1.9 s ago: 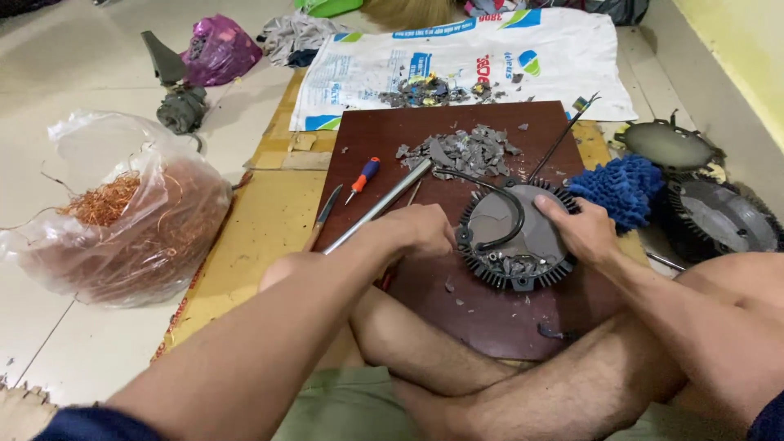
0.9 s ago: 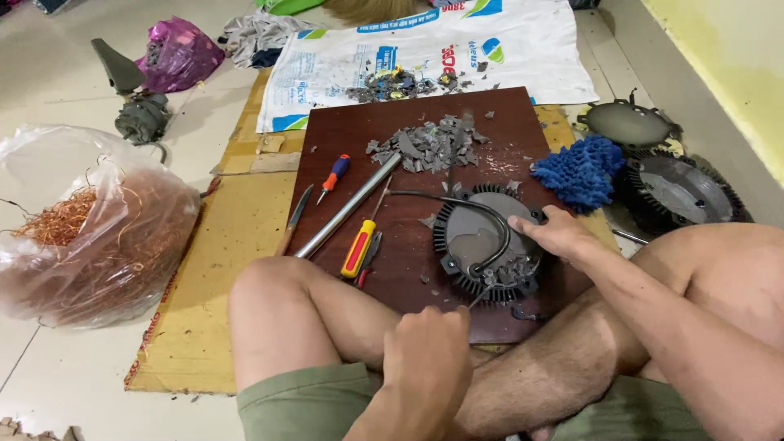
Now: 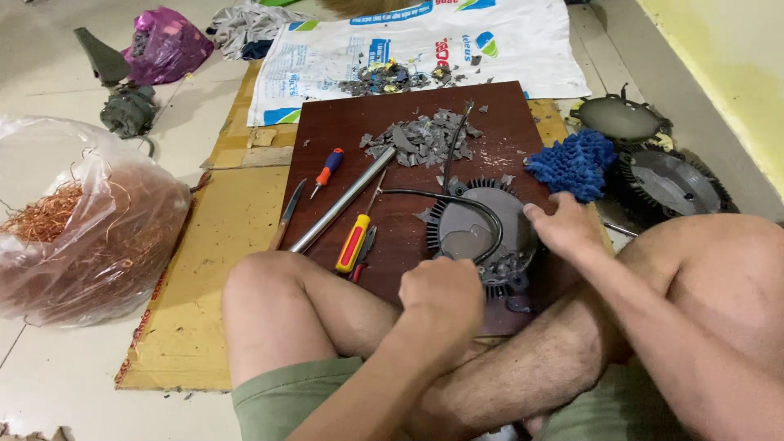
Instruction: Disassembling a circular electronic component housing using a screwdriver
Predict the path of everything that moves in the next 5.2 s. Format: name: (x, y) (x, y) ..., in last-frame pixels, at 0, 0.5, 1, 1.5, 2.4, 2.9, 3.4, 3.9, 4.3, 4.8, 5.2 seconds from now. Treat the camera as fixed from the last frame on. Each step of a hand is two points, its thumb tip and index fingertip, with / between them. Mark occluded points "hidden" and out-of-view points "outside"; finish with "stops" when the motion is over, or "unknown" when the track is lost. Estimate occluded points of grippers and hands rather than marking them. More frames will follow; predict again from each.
round black finned housing with gray filling and cables: (484, 235) (480, 241) (481, 245) (473, 252) (490, 235) (486, 234) (481, 232) (475, 229) (483, 229) stops
flat screwdriver with dark handle: (470, 299) (470, 298) (442, 320) (446, 307) hidden hidden hidden hidden (431, 279) (429, 267) (429, 266)
left hand: (456, 298)/(458, 294) (461, 325)/(466, 307) (438, 333)/(446, 324) (424, 331)/(428, 321) (503, 325)/(495, 318) (444, 293)/(437, 294) (427, 249)/(419, 249) (476, 310)/(479, 314) (419, 315)/(424, 285) (412, 269)/(405, 268) (437, 260)/(430, 256)
right hand: (526, 211)/(547, 208) (498, 212)/(518, 238) (495, 211)/(520, 205) (484, 218)/(500, 228) (517, 211)/(553, 243) (513, 205)/(543, 230) (502, 209)/(522, 226) (494, 209)/(526, 217) (507, 210)/(536, 232) (513, 209)/(546, 222) (510, 212)/(529, 227)

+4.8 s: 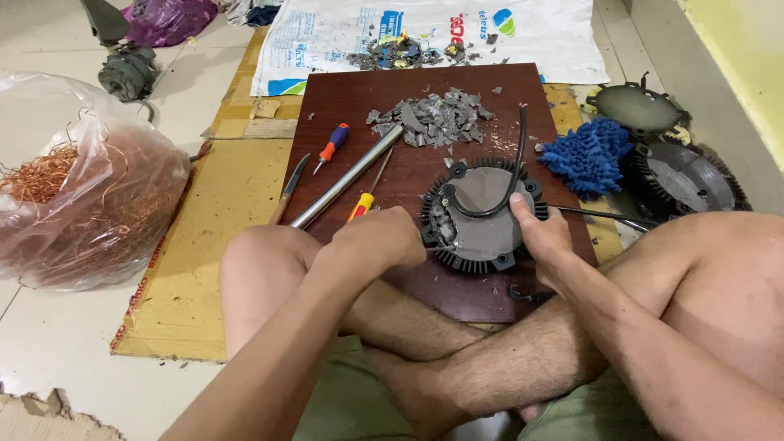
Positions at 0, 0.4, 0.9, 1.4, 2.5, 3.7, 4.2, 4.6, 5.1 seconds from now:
round black finned housing with gray filling and cables: (483, 214) (486, 216) (487, 212) (491, 205) (489, 211) (515, 215) (507, 228) stops
flat screwdriver with dark handle: (426, 250) (426, 249) (427, 248) (427, 246) hidden (441, 266) (434, 280) (435, 281) (451, 280)
left hand: (410, 251)/(402, 250) (435, 243)/(428, 238) (462, 277)/(465, 279) (423, 241)/(428, 255) (459, 232)/(453, 241) (431, 279)/(442, 268) (425, 290)/(436, 281) (421, 296)/(437, 292) (445, 294)/(450, 298)
right hand: (515, 193)/(548, 208) (512, 195)/(530, 212) (513, 199)/(543, 218) (518, 196)/(550, 213) (510, 191)/(544, 207) (509, 201)/(544, 160) (498, 214)/(518, 167) (497, 212)/(516, 165) (493, 213)/(509, 167)

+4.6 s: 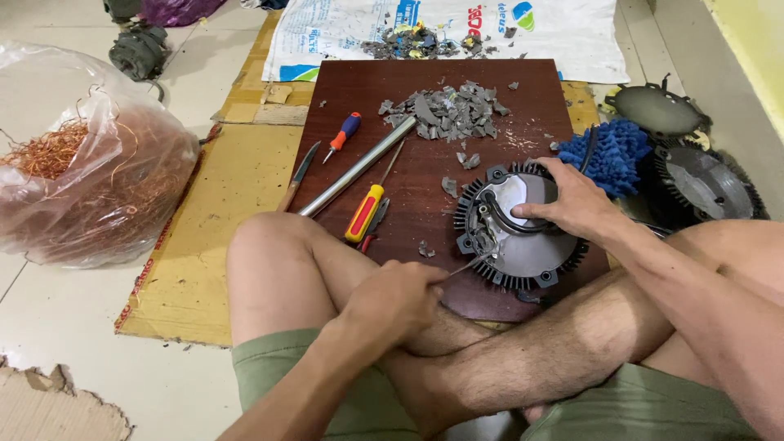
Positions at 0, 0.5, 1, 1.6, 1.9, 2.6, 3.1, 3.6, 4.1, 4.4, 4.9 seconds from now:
round black finned housing with gray filling and cables: (521, 227) (519, 226) (526, 229) (521, 228) (522, 226) (519, 221) (507, 209) (505, 142) (548, 158) (558, 187) (518, 215)
flat screwdriver with dark handle: (446, 276) (462, 275) (478, 275) (468, 269) (462, 266) (444, 250) (413, 228) (404, 227) (430, 279) (436, 256) (432, 258)
left hand: (432, 290)/(447, 287) (455, 289)/(459, 293) (480, 307)/(476, 293) (449, 274)/(457, 266) (464, 280)/(463, 268) (437, 260)/(445, 250) (408, 237)/(414, 228) (397, 233)/(403, 224) (427, 289)/(420, 288) (422, 261)/(424, 256) (422, 277)/(429, 277)
right hand: (511, 209)/(533, 162) (507, 210)/(525, 163) (523, 205)/(563, 174) (518, 209)/(556, 171) (521, 208)/(565, 174) (540, 183)/(586, 179) (525, 185)/(560, 186) (512, 169)/(537, 134) (566, 152)/(598, 151) (586, 175)/(596, 190) (549, 206)/(570, 192)

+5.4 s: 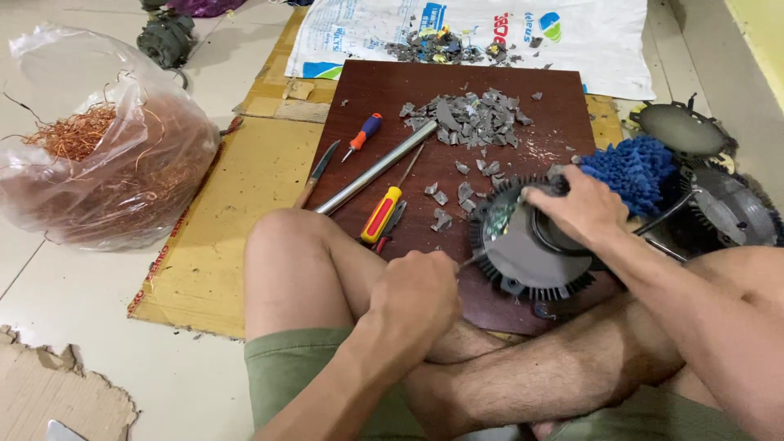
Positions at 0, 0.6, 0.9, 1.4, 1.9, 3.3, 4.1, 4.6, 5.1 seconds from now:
round black finned housing with gray filling and cables: (537, 239) (540, 249) (545, 246) stops
flat screwdriver with dark handle: (458, 267) (474, 279) (482, 284) (483, 278) hidden (468, 308) stops
left hand: (442, 282)/(454, 286) (491, 304)/(490, 301) (475, 330)/(472, 289) (485, 312)/(479, 282) (477, 280)/(481, 284) (466, 315)/(473, 309) (469, 316)/(475, 315) (467, 317)/(468, 302) (469, 317)/(468, 305)
right hand: (523, 193)/(555, 182) (525, 199)/(556, 187) (535, 195)/(572, 193) (545, 194)/(581, 196) (543, 194)/(587, 195) (496, 255)/(502, 244) (504, 238)/(509, 235) (490, 242)/(491, 215) (497, 244)/(503, 247)

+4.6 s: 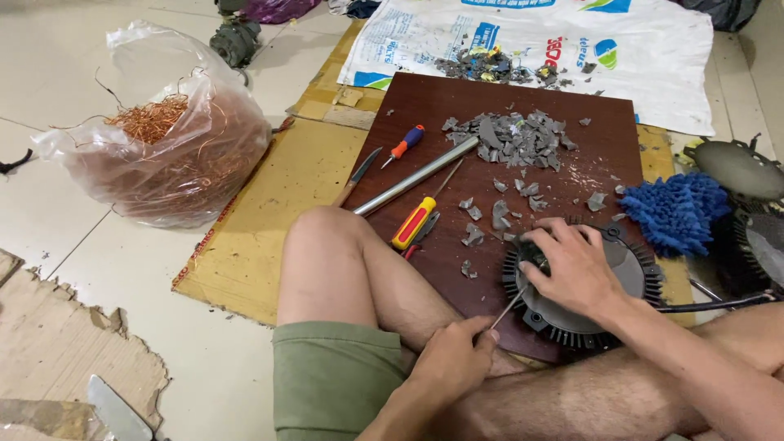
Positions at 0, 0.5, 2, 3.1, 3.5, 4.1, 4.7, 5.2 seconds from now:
flat screwdriver with dark handle: (494, 326) (495, 325) hidden (527, 299) (522, 318) (496, 321) (496, 294) (522, 298)
left hand: (491, 335)/(493, 321) (493, 335)/(493, 323) (497, 288)/(493, 284) (498, 316)/(496, 307) (519, 352)/(523, 359) (481, 349)/(501, 326) (482, 303)/(492, 303) (523, 333)/(516, 306)
right hand: (522, 263)/(525, 236) (529, 265)/(534, 270) (590, 221)/(608, 238) (595, 222)/(631, 231) (593, 224)/(632, 233) (570, 221)/(587, 242) (598, 227)/(630, 252) (596, 225)/(620, 242)

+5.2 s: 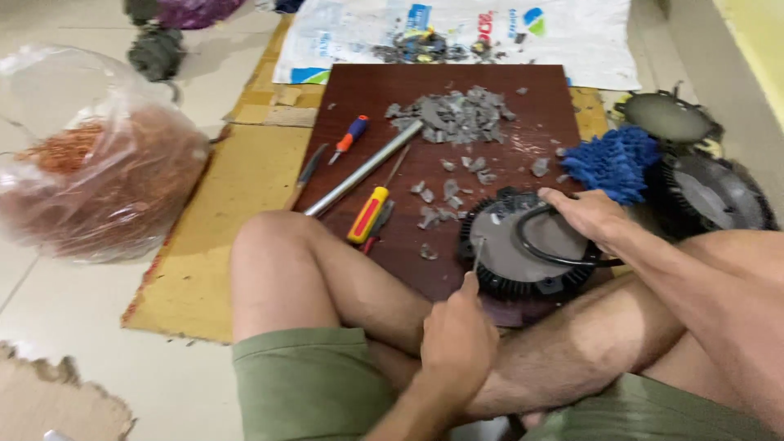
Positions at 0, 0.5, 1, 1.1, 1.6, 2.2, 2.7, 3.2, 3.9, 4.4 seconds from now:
flat screwdriver with dark handle: (473, 272) (451, 241) (454, 259) (455, 263) (458, 285) (465, 285) (458, 259) (443, 278) stops
left hand: (477, 306)/(470, 280) (433, 261)/(453, 248) (457, 263)/(464, 251) (461, 236)/(464, 236) (437, 307)/(459, 301) (459, 322)/(466, 290) (444, 276)/(460, 261) (435, 289)/(450, 271) stops
right hand: (536, 190)/(562, 202) (543, 187)/(562, 204) (546, 186)/(562, 197) (539, 188)/(553, 196) (531, 192)/(546, 216) (532, 191)/(548, 215) (527, 187)/(550, 196) (477, 255)/(474, 229) (480, 251)/(476, 235) (483, 249)/(481, 236)

